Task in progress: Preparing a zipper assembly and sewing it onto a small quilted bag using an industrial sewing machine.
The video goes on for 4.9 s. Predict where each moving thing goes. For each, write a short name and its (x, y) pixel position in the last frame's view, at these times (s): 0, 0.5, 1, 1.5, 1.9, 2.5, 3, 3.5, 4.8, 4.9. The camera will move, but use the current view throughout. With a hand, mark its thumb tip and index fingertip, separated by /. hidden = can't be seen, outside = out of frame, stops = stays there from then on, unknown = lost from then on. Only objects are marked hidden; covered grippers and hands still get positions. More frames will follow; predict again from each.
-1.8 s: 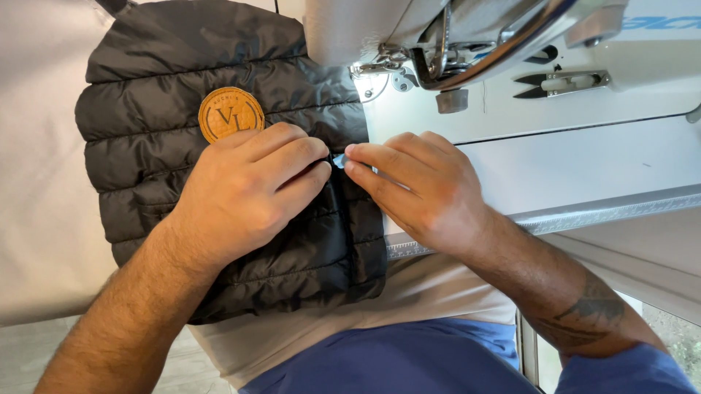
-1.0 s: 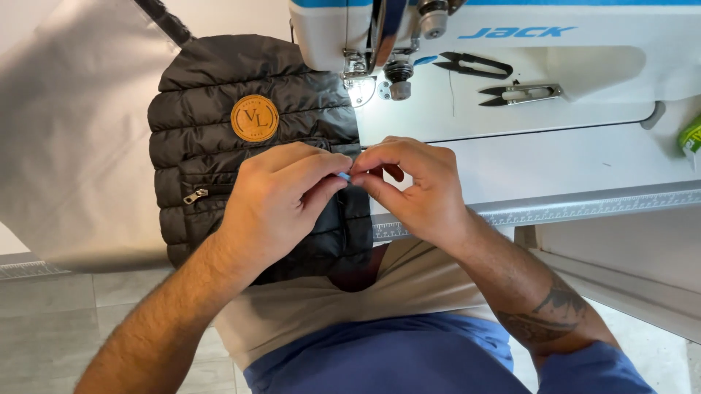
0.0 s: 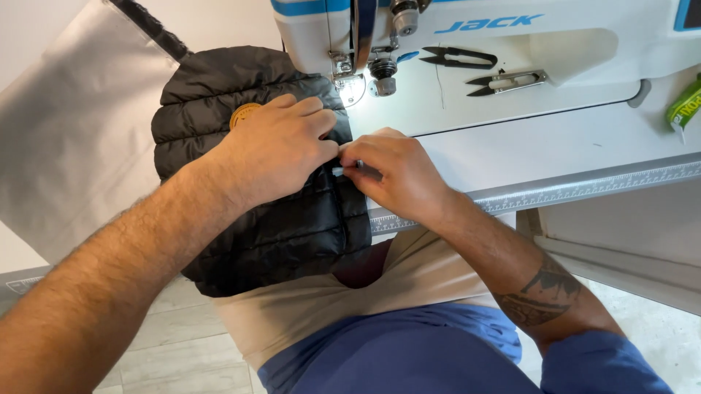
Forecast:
black quilted bag panel: (263, 175) (267, 169) (269, 166) (261, 161) (256, 158) (253, 154) stops
small light blue label: (338, 171) (346, 170) (348, 167) (334, 148) (328, 149) (327, 148) (325, 147) (324, 147) hidden hidden
left hand: (317, 154)/(322, 157) (333, 142)/(316, 161) (328, 143)/(314, 156) (319, 148)/(316, 145) (309, 137)/(312, 146) (305, 135)/(311, 143) (306, 132)/(311, 142) (309, 133)/(315, 140) (310, 134)/(311, 142) (308, 138)/(312, 134)
right hand: (345, 167)/(349, 169) (353, 169)/(354, 165) (352, 165)/(354, 162) (344, 145)/(343, 143) (340, 145)/(337, 143) (333, 147)/(338, 146) (333, 149)/(337, 144) (328, 151)/(336, 145) (331, 144)/(338, 148) (330, 144)/(339, 150)

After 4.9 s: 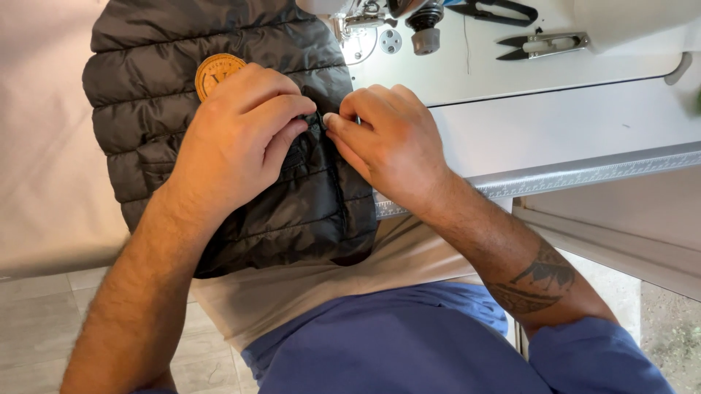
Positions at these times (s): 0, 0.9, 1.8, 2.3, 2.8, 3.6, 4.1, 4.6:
black quilted bag panel: (228, 129) (233, 137) (231, 140) (236, 161) (234, 156) (232, 155) (234, 151) (231, 157)
left hand: (305, 112)/(311, 107) (291, 132)/(318, 119) (280, 130)/(308, 128) (279, 147)/(309, 137) (279, 133)/(304, 128) (288, 127)/(307, 123) (271, 136)/(302, 130) (288, 171)/(309, 158)
right hand: (331, 118)/(342, 126) (344, 127)/(343, 127) (336, 135)/(327, 129) (340, 153)/(325, 143) (360, 152)/(330, 143) (357, 158)/(327, 141) (365, 156)/(332, 139) (354, 174)/(342, 169)

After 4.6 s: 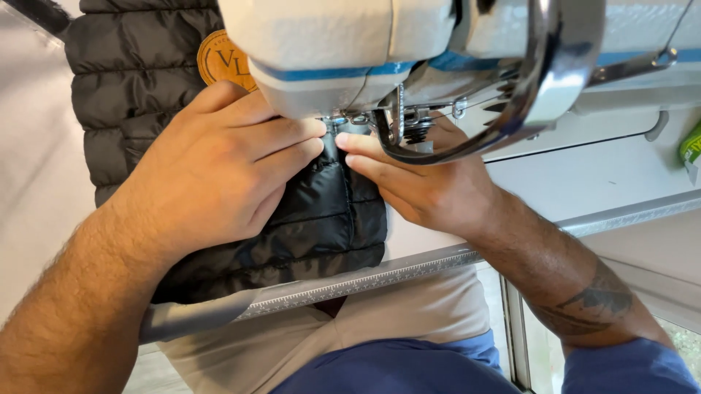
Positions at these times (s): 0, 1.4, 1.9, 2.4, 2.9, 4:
black quilted bag panel: (228, 137) (219, 143) (213, 135) (222, 132) stops
left hand: (292, 157)/(316, 143) (293, 172)/(304, 150) (291, 169)/(300, 148) (297, 163)/(306, 144) stops

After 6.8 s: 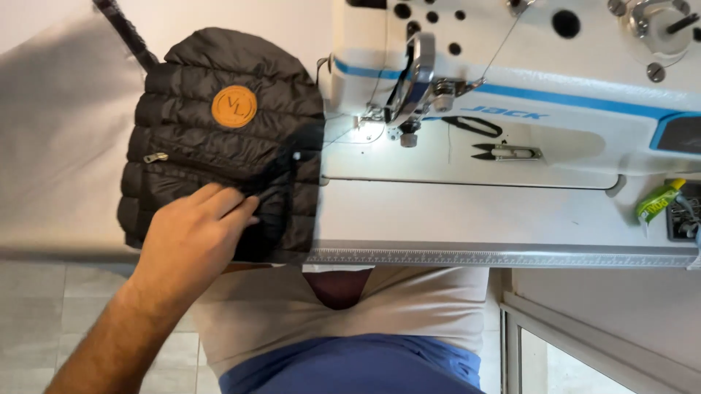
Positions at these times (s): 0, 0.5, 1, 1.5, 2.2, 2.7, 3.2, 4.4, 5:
black quilted bag panel: (225, 148) (212, 145) (218, 146) (212, 147) (236, 174) (258, 208) (246, 203) (251, 209) (242, 202)
black thread snips: (473, 125) (473, 125) (462, 126) (407, 179) (336, 180) (338, 181) (327, 173) (334, 168) (300, 156)
left hand: (256, 209)/(253, 197) (273, 157)/(261, 104) (292, 130)/(282, 136) (280, 139)/(280, 144) (304, 144)/(309, 148) (320, 150)/(312, 156) (303, 145)/(305, 154) (284, 151)/(280, 156) (268, 133)/(270, 142)
right hand: (650, 247)/(648, 234) (478, 205)/(474, 185) (472, 136)/(470, 114) (411, 185)/(404, 162) (328, 184)/(340, 177) (329, 185)/(344, 179) (318, 180)/(336, 172) (321, 171)/(336, 170) (291, 162)/(307, 153)

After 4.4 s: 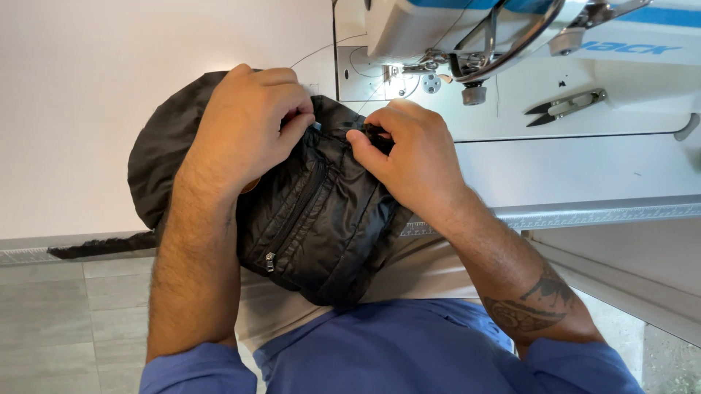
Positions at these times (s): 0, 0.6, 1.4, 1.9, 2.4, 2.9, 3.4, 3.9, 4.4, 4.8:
black quilted bag panel: (274, 186) (266, 181) (226, 111) (226, 111) (226, 111) (215, 90) (218, 21) (215, 24) (155, 97) (143, 108)
black thread snips: (372, 131) (331, 120) (400, 138) (509, 118) (506, 112) (500, 114) (327, 112) (320, 69) (494, 127) (493, 125)
left hand: (305, 112)/(302, 119) (288, 91)/(291, 103) (249, 57)/(252, 65) outside (101, 63)/(72, 0) (324, 107)/(320, 110) (188, 94)/(195, 100) (172, 90)/(178, 107) (135, 177)/(115, 158) (110, 255)/(92, 240)
right hand: (353, 134)/(368, 132) (316, 126)/(334, 113) (389, 136)/(405, 133) (494, 123)/(512, 94) (504, 118)/(507, 97) (500, 123)/(495, 111) (332, 84)/(296, 103) (323, 35)/(299, 67) (474, 136)/(490, 106) (282, 178)/(253, 136)

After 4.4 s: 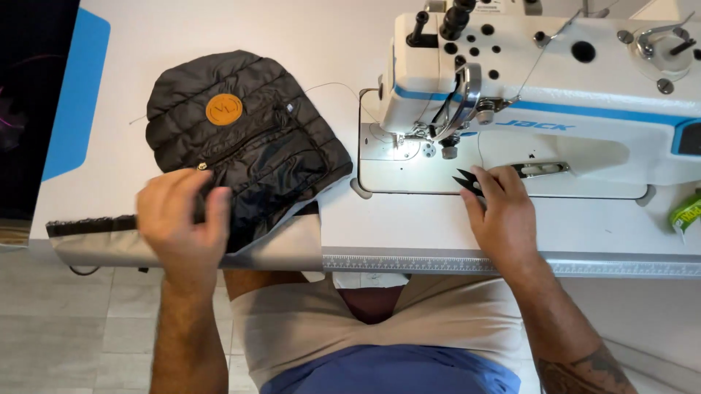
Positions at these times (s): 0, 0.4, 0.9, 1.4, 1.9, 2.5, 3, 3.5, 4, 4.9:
black quilted bag panel: (246, 144) (238, 150) (219, 160) (154, 263) (217, 172) (174, 180) (225, 160) (242, 144) (250, 140) (253, 150)
gray lining fabric with black edge: (230, 250) (182, 244) (193, 231) (146, 178) (176, 199) (225, 118) (227, 165) (227, 169) (241, 159) (243, 155)
left hand: (225, 190)/(213, 179) (182, 254)/(172, 242) (196, 197)/(163, 165) (206, 98)/(173, 75) (180, 145)/(163, 135) (204, 174)/(189, 160) (184, 207)/(182, 167) (162, 161)/(139, 138) (174, 133)/(170, 110) (394, 215)/(397, 205)
right hand: (460, 191)/(471, 170) (313, 210)/(298, 176) (282, 165)/(291, 164) (288, 276)/(295, 271) (371, 162)/(367, 167) (248, 215)/(261, 211) (282, 205)/(290, 199) (340, 259)/(341, 249) (346, 259)/(343, 248) (433, 159)/(451, 158)

